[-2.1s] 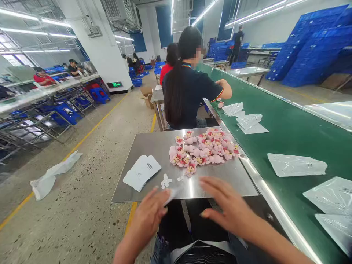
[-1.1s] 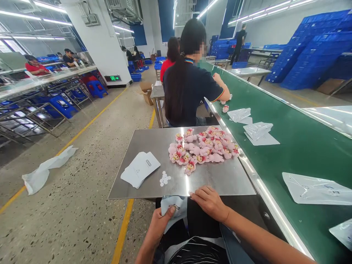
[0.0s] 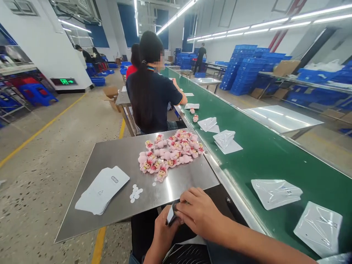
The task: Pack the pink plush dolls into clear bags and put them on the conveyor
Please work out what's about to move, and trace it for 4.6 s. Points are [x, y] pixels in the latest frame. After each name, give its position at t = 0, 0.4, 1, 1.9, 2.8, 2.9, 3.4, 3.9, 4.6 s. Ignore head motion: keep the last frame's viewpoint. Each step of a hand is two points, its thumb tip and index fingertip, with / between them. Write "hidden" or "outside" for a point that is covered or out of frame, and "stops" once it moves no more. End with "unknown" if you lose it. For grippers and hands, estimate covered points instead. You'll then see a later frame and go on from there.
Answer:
white plastic pouch: [172, 214] [182, 205] [203, 197] [293, 214] outside stops
white plastic pouch: [231, 147] [231, 147] [231, 147] [231, 147] [281, 187] [285, 187] [277, 194] [248, 173] [287, 181]
white plastic pouch: [224, 138] [224, 138] [224, 138] [224, 138] [254, 165] [256, 166] [344, 202] stops
pink plush doll: [199, 149] [199, 148] [220, 176] hidden hidden hidden hidden hidden hidden
pink plush doll: [195, 118] [195, 118] [195, 118] [195, 118] [195, 118] [195, 118] [195, 118] [226, 154] [262, 175]
left hand: [182, 217]/[180, 211] [188, 213]/[184, 213] [204, 206]/[201, 202] [282, 227]/[278, 210] [242, 166]/[239, 162] [242, 167]/[238, 160] [247, 186]/[244, 182] [222, 173]/[218, 173] [233, 189]/[230, 181]
right hand: [178, 213]/[178, 215] [199, 146]/[204, 144] [215, 184]/[209, 163] [290, 221]/[282, 210] [259, 197]/[258, 192] [275, 203]/[268, 202] [251, 184]/[252, 189] [220, 146]/[223, 150] [249, 169]/[247, 175]

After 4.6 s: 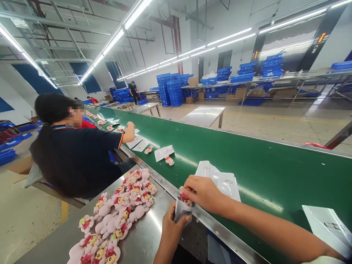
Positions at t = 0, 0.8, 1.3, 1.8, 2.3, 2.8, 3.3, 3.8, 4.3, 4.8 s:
white plastic pouch: [183, 209] [310, 233] [310, 233] [310, 233] [310, 233] [310, 233] hidden hidden hidden hidden
white plastic pouch: [206, 173] [201, 174] [226, 184] stops
white plastic pouch: hidden [233, 187] [257, 157] [182, 200] [186, 205] [192, 202] [226, 192] [262, 213] stops
white plastic pouch: [141, 145] [141, 145] [141, 145] [141, 145] [141, 145] [141, 145] [161, 158] [167, 159] [168, 196] [176, 202]
pink plush doll: [169, 161] [169, 161] [169, 161] [191, 172] [189, 185] hidden hidden hidden hidden hidden
pink plush doll: [149, 150] [149, 150] [149, 150] [149, 150] [149, 150] [149, 150] [149, 150] [149, 150] [177, 173] [196, 188]
left hand: [188, 214]/[183, 204] [197, 168]/[197, 170] [215, 172]/[206, 158] [174, 194]/[171, 189] [194, 207]/[191, 200] [206, 207]/[206, 200] [169, 164]/[167, 159] [158, 172]/[157, 166] [175, 194]/[179, 191] [183, 201]/[183, 202]
right hand: [183, 189]/[186, 194] [232, 182]/[228, 176] [268, 158]/[264, 156] [191, 168]/[192, 172] [188, 175]/[191, 174] [198, 213]/[198, 210] [221, 172]/[226, 174] [163, 171]/[164, 172] [177, 187]/[173, 191] [193, 183]/[196, 178]

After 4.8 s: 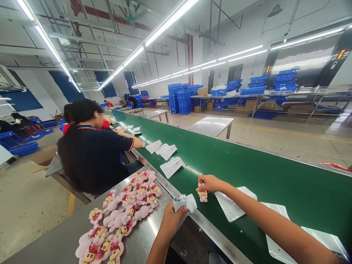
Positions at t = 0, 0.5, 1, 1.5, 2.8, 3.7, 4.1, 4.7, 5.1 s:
white plastic pouch: [184, 203] [194, 211] [207, 214] [216, 230] [248, 203] [276, 205] hidden hidden hidden
white plastic pouch: hidden [169, 154] [169, 154] [169, 154] [184, 160] [178, 175] [170, 189] [173, 190] [179, 190]
pink plush doll: [202, 194] [199, 201] [208, 207] [221, 209] hidden hidden hidden hidden hidden
pink plush doll: hidden hidden hidden hidden hidden [181, 153] [181, 153] [180, 161] [182, 176]
left hand: [188, 207]/[188, 208] [201, 215]/[199, 213] [214, 224]/[209, 203] [214, 237]/[216, 226] [182, 169]/[182, 163] [163, 182]/[169, 172] [165, 188]/[165, 183] [176, 192]/[176, 190] [185, 197]/[183, 194]
right hand: [199, 191]/[202, 186] [195, 199]/[199, 196] [206, 200]/[212, 202] [214, 205]/[220, 207] [251, 192]/[251, 191] [180, 176]/[177, 177] [171, 180]/[171, 181] [180, 157]/[182, 159] [185, 170]/[189, 175]

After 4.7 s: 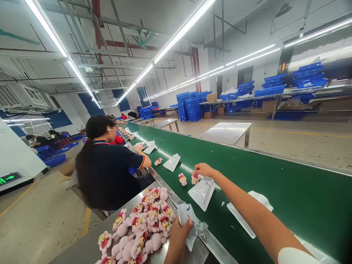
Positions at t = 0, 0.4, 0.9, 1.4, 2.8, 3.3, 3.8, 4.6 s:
white plastic pouch: [190, 222] [199, 228] [225, 253] [270, 260] hidden hidden hidden hidden
pink plush doll: [195, 177] [201, 206] hidden hidden hidden hidden hidden hidden
pink plush doll: [183, 179] [183, 179] [183, 179] [196, 196] [100, 234] hidden hidden hidden
left hand: [193, 219]/[192, 214] [205, 227]/[202, 222] [234, 245]/[231, 239] [210, 199]/[209, 189] [104, 230]/[108, 218] outside unknown
right hand: [194, 171]/[197, 173] [202, 192]/[208, 198] [222, 251]/[228, 255] [256, 225]/[268, 224] [163, 198]/[166, 194] outside outside outside

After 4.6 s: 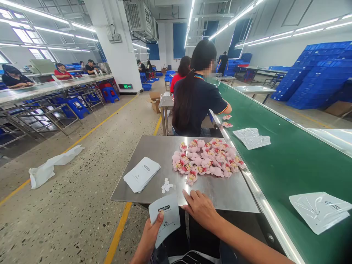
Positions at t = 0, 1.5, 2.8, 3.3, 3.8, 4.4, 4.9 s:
white plastic pouch: [166, 217] [220, 206] [245, 207] [335, 234] hidden hidden hidden
white plastic pouch: [141, 174] [141, 174] [141, 174] [140, 175] [142, 171] [169, 221] [165, 216]
left hand: [163, 212]/[168, 211] [227, 214]/[222, 211] [267, 224]/[261, 210] [165, 171]/[157, 160] [151, 174]/[153, 165] [169, 214]/[172, 211] [163, 208]/[167, 204]
right hand: [185, 206]/[184, 191] [230, 183]/[223, 182] [260, 213]/[255, 215] unknown

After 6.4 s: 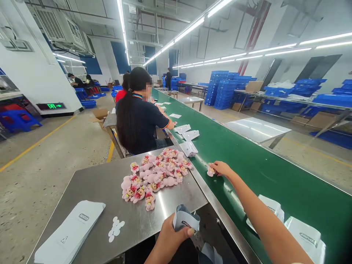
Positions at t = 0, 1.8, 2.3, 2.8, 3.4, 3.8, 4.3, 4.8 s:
white plastic pouch: [186, 220] [247, 204] hidden hidden hidden hidden hidden hidden
white plastic pouch: [71, 233] [68, 228] [84, 249] outside [66, 237] stops
left hand: [194, 227]/[190, 226] [92, 223]/[92, 211] outside/[89, 245] outside/[80, 261] [107, 234]/[112, 214] [110, 219]/[117, 215] [115, 218]/[123, 210] [121, 216]/[125, 217]

